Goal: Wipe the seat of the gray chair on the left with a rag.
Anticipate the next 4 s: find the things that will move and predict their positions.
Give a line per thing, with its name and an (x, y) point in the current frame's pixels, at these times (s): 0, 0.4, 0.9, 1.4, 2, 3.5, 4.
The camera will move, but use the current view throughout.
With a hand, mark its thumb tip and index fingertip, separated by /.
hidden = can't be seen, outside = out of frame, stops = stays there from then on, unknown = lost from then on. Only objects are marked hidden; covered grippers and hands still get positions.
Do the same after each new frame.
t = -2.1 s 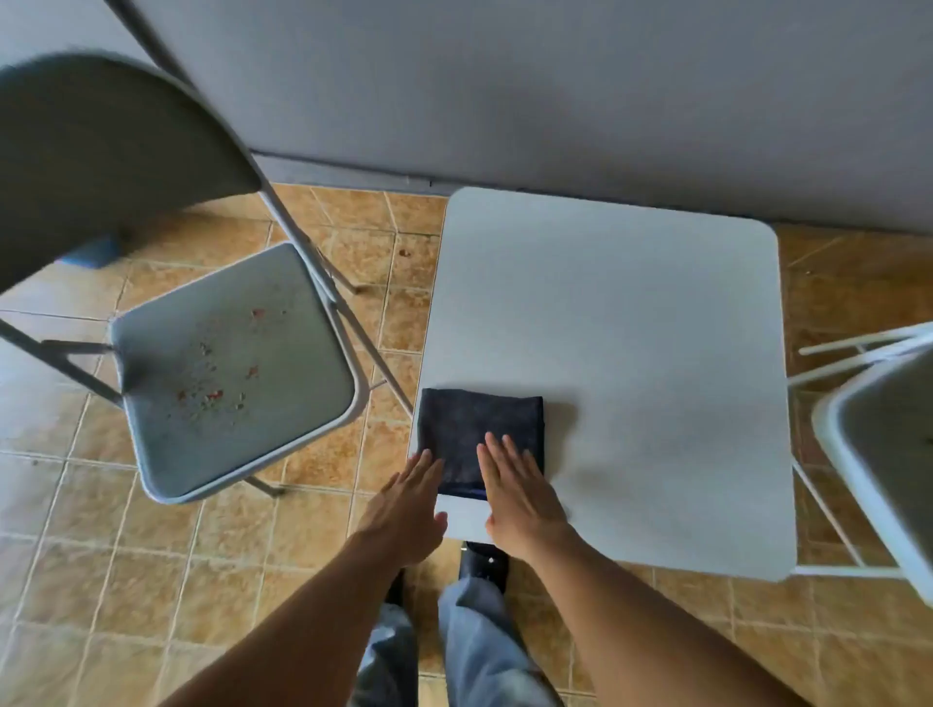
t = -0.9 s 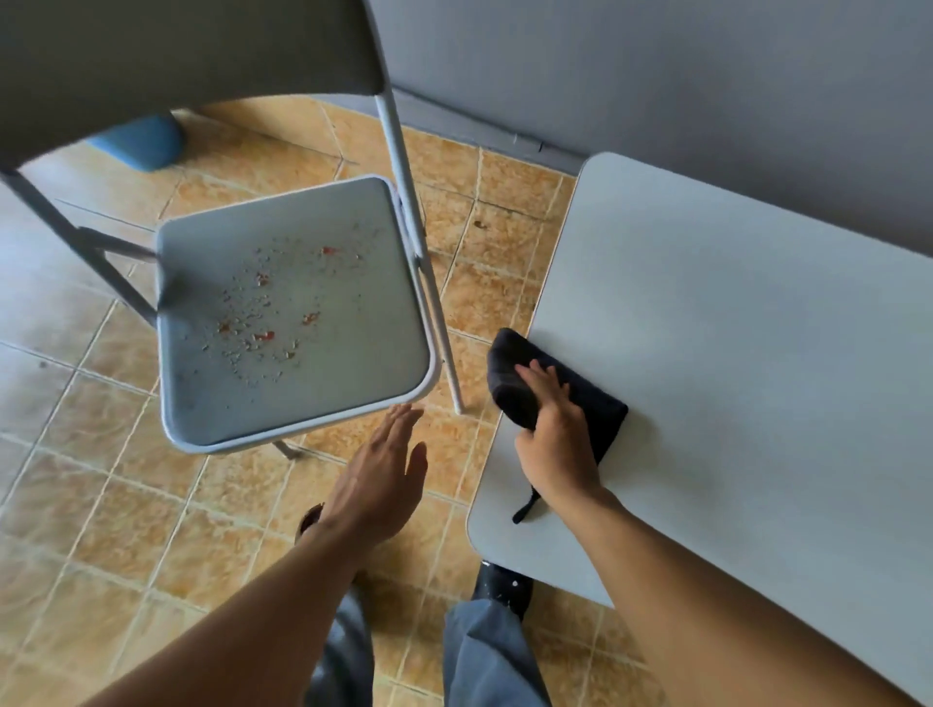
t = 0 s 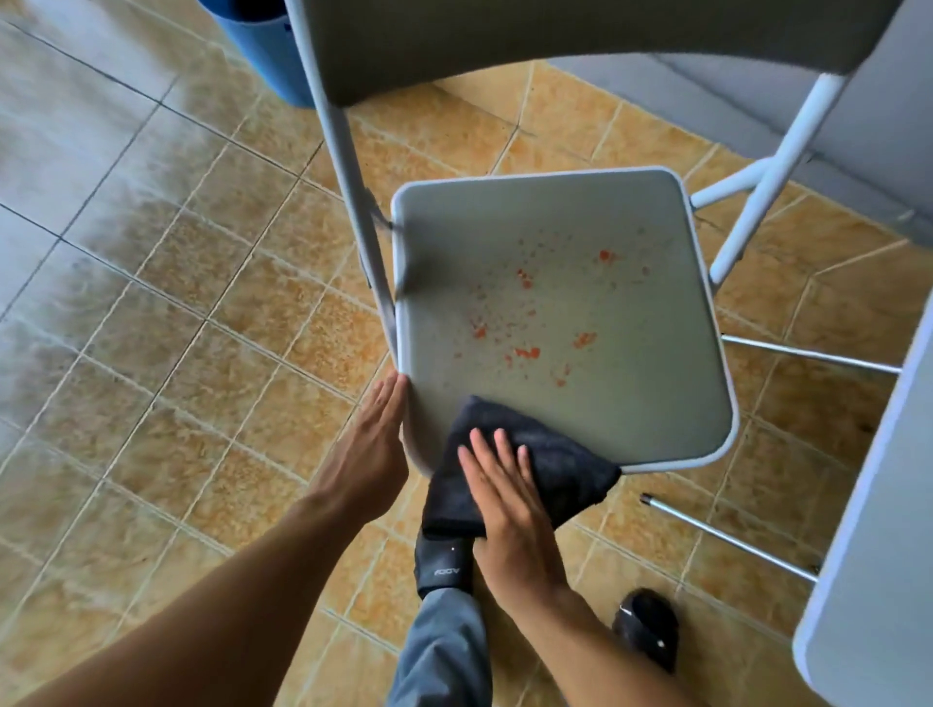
dark folded rag: (513, 466) (510, 433) (493, 349) (511, 325) (499, 304) (502, 272) (503, 266)
left hand: (381, 430)/(398, 366) (369, 434)/(397, 363) (371, 431)/(397, 359) (389, 381)/(402, 317) (405, 389)/(404, 320) (424, 363)/(407, 301) (409, 357)/(415, 297)
right hand: (496, 512)/(473, 439) (488, 456)/(459, 410) (482, 350)/(443, 317) (496, 332)/(462, 309) (475, 306)/(440, 293) (495, 292)/(454, 259) (479, 257)/(447, 245)

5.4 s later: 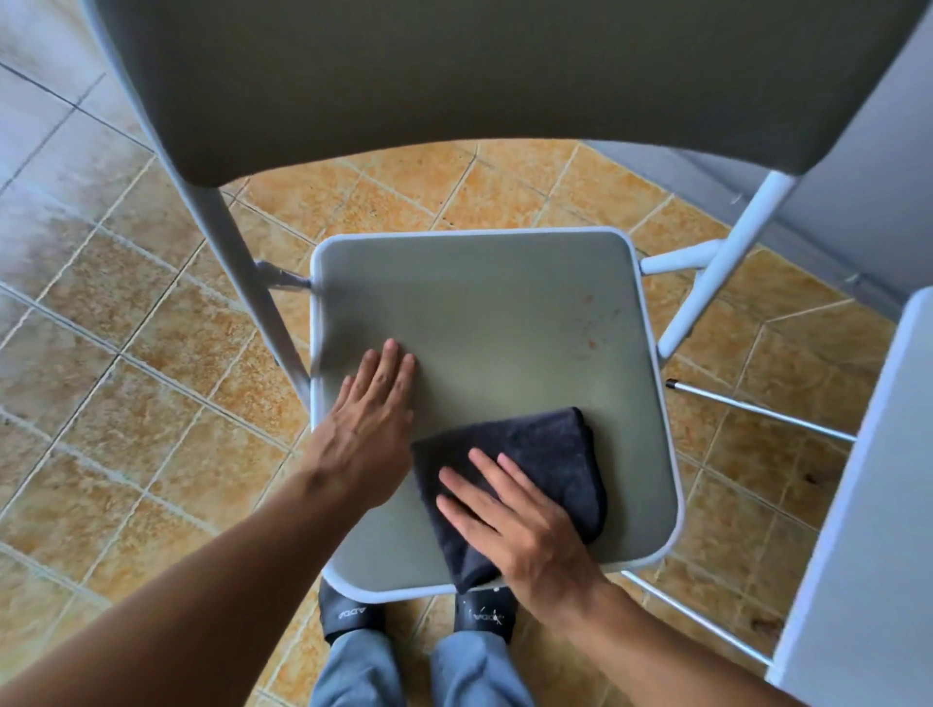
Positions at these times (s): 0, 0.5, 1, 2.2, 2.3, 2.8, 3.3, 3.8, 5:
dark folded rag: (510, 485) (568, 300) (545, 448) (474, 363) (473, 409) (417, 294) (554, 408) (527, 532) (504, 282)
left hand: (402, 409)/(402, 346) (411, 419)/(406, 347) (419, 463)/(406, 344) (385, 453)/(357, 367) (352, 456)/(334, 382) (332, 457)/(317, 380) (326, 458)/(324, 383) (390, 452)/(365, 375) (396, 464)/(366, 373)
right hand: (486, 502)/(450, 484) (566, 323)/(515, 282) (550, 433)/(504, 412) (462, 404)/(422, 360) (463, 432)/(423, 397) (402, 332)/(361, 283) (543, 418)/(506, 388) (527, 545)/(490, 523) (476, 318)/(449, 274)

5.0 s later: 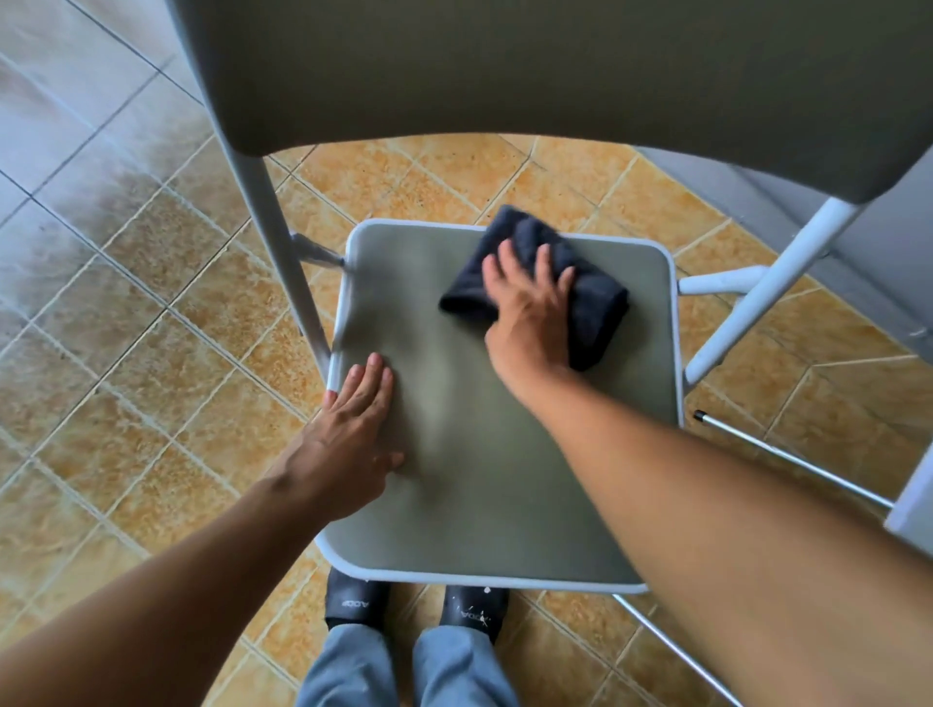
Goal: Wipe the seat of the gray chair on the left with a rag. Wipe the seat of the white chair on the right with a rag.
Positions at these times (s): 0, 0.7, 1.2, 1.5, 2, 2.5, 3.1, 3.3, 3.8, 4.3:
dark folded rag: (536, 289) (425, 319) (550, 461) (569, 410) (489, 545) outside hidden hidden hidden outside
left hand: (403, 454)/(386, 360) (299, 481)/(314, 401) (340, 455)/(336, 391) (320, 465)/(338, 396) (313, 556)/(350, 458) outside unknown
right hand: (503, 322)/(482, 274) (401, 356)/(370, 296) (544, 491)/(516, 424) (535, 441)/(535, 375) (504, 567)/(487, 469) outside unknown

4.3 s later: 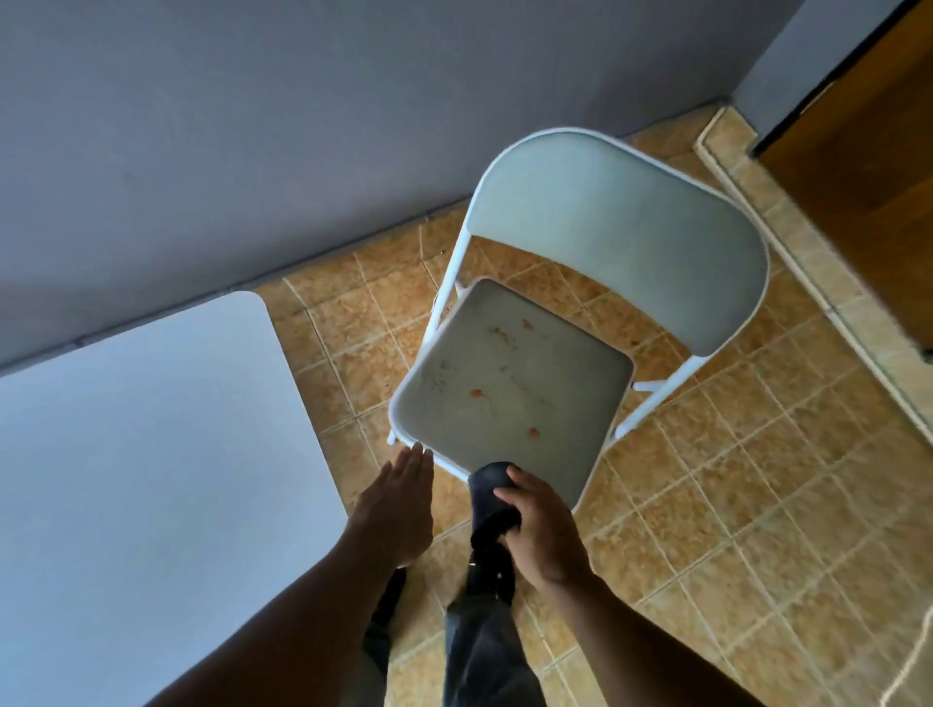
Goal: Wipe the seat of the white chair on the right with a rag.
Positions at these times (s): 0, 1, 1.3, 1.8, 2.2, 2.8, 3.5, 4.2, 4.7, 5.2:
dark folded rag: (496, 503) (465, 385) (465, 415) (455, 386) (471, 402) (488, 449) (508, 316) (508, 301) (547, 381) (519, 467)
left hand: (424, 500)/(428, 440) (389, 452)/(400, 399) (383, 451)/(399, 397) (385, 456)/(401, 397) (386, 449)/(399, 396) (422, 398)/(434, 356) (436, 411)/(440, 359) stops
right hand: (506, 517)/(498, 479) (444, 409)/(437, 385) (455, 446)/(441, 426) (447, 410)/(430, 391) (475, 408)/(453, 396) (480, 471)/(463, 445) (502, 329)/(487, 308) (500, 305)/(489, 285) (547, 376)/(529, 360) (507, 486)/(491, 466)

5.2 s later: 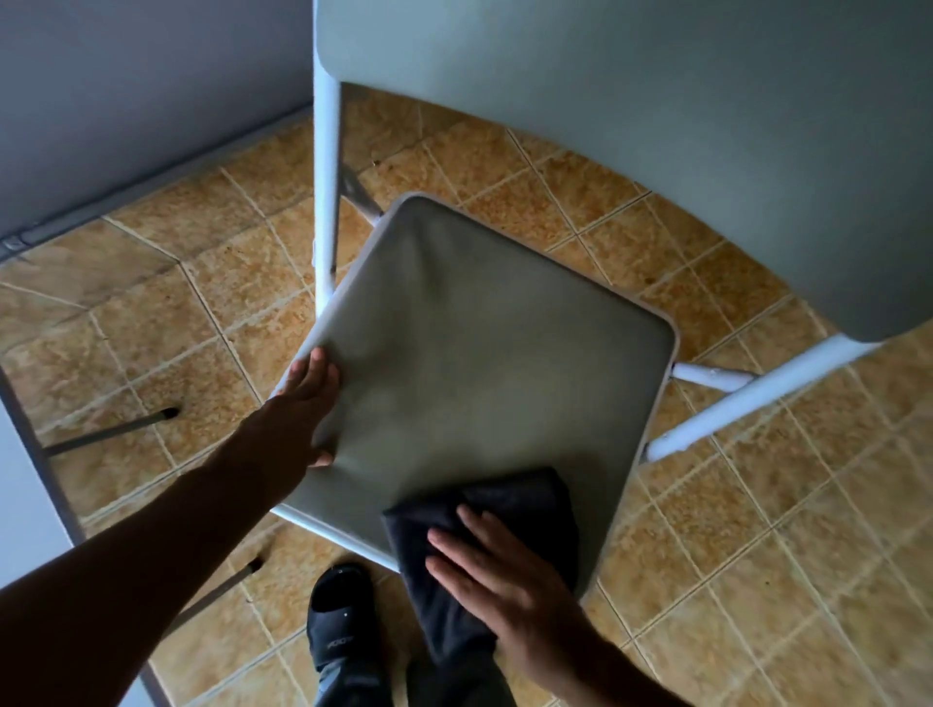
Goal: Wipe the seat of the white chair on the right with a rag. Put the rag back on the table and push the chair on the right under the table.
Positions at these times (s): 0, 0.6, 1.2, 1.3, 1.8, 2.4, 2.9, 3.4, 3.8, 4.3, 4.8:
dark folded rag: (484, 551) (512, 549) (539, 375) (500, 462) (460, 275) (470, 314) (357, 525) outside outside outside outside
left hand: (331, 463)/(330, 356) (360, 475)/(332, 381) (377, 497)/(338, 397) (376, 499)/(339, 399) (380, 492)/(337, 392) (281, 497)/(271, 431) (276, 638)/(246, 505) outside outside outside unknown
right hand: (463, 588)/(431, 556) (494, 596)/(463, 535) (516, 418)/(506, 350) (490, 500)/(456, 461) (440, 296)/(425, 245) (437, 338)/(434, 284) (317, 577)/(272, 516) outside outside outside unknown

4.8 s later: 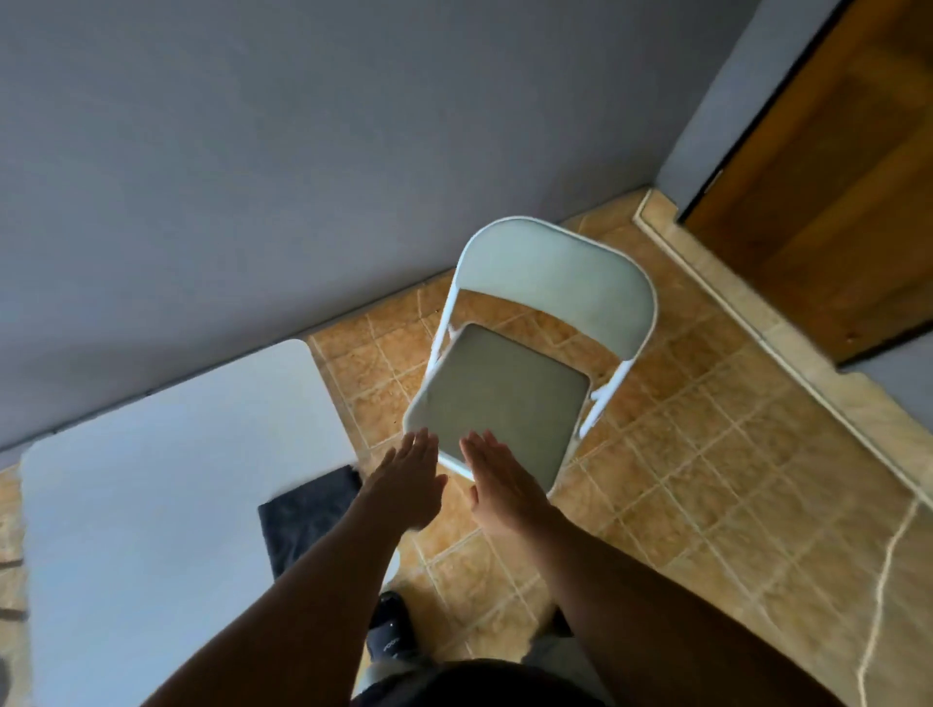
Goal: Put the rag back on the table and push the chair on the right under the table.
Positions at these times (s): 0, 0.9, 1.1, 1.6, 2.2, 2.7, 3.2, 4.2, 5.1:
white folding chair: (513, 382) (513, 382) (513, 382) (513, 382) (524, 364) (518, 368) (499, 381) (457, 395) (483, 361)
left hand: (445, 468)/(431, 425) (701, 354)/(661, 315) (684, 313)/(646, 286) (651, 272)/(609, 268) (638, 252)/(585, 272) (627, 284)/(577, 283) (607, 325)/(558, 321) (539, 374)/(492, 360) (517, 354)/(470, 371)
right hand: (470, 478)/(468, 430) (728, 343)/(705, 309) (712, 296)/(684, 265) (642, 251)/(613, 231) (577, 231)/(549, 240) (554, 246)/(536, 257) (529, 268)/(513, 288) (478, 304)/(465, 319) (507, 338)/(473, 352)

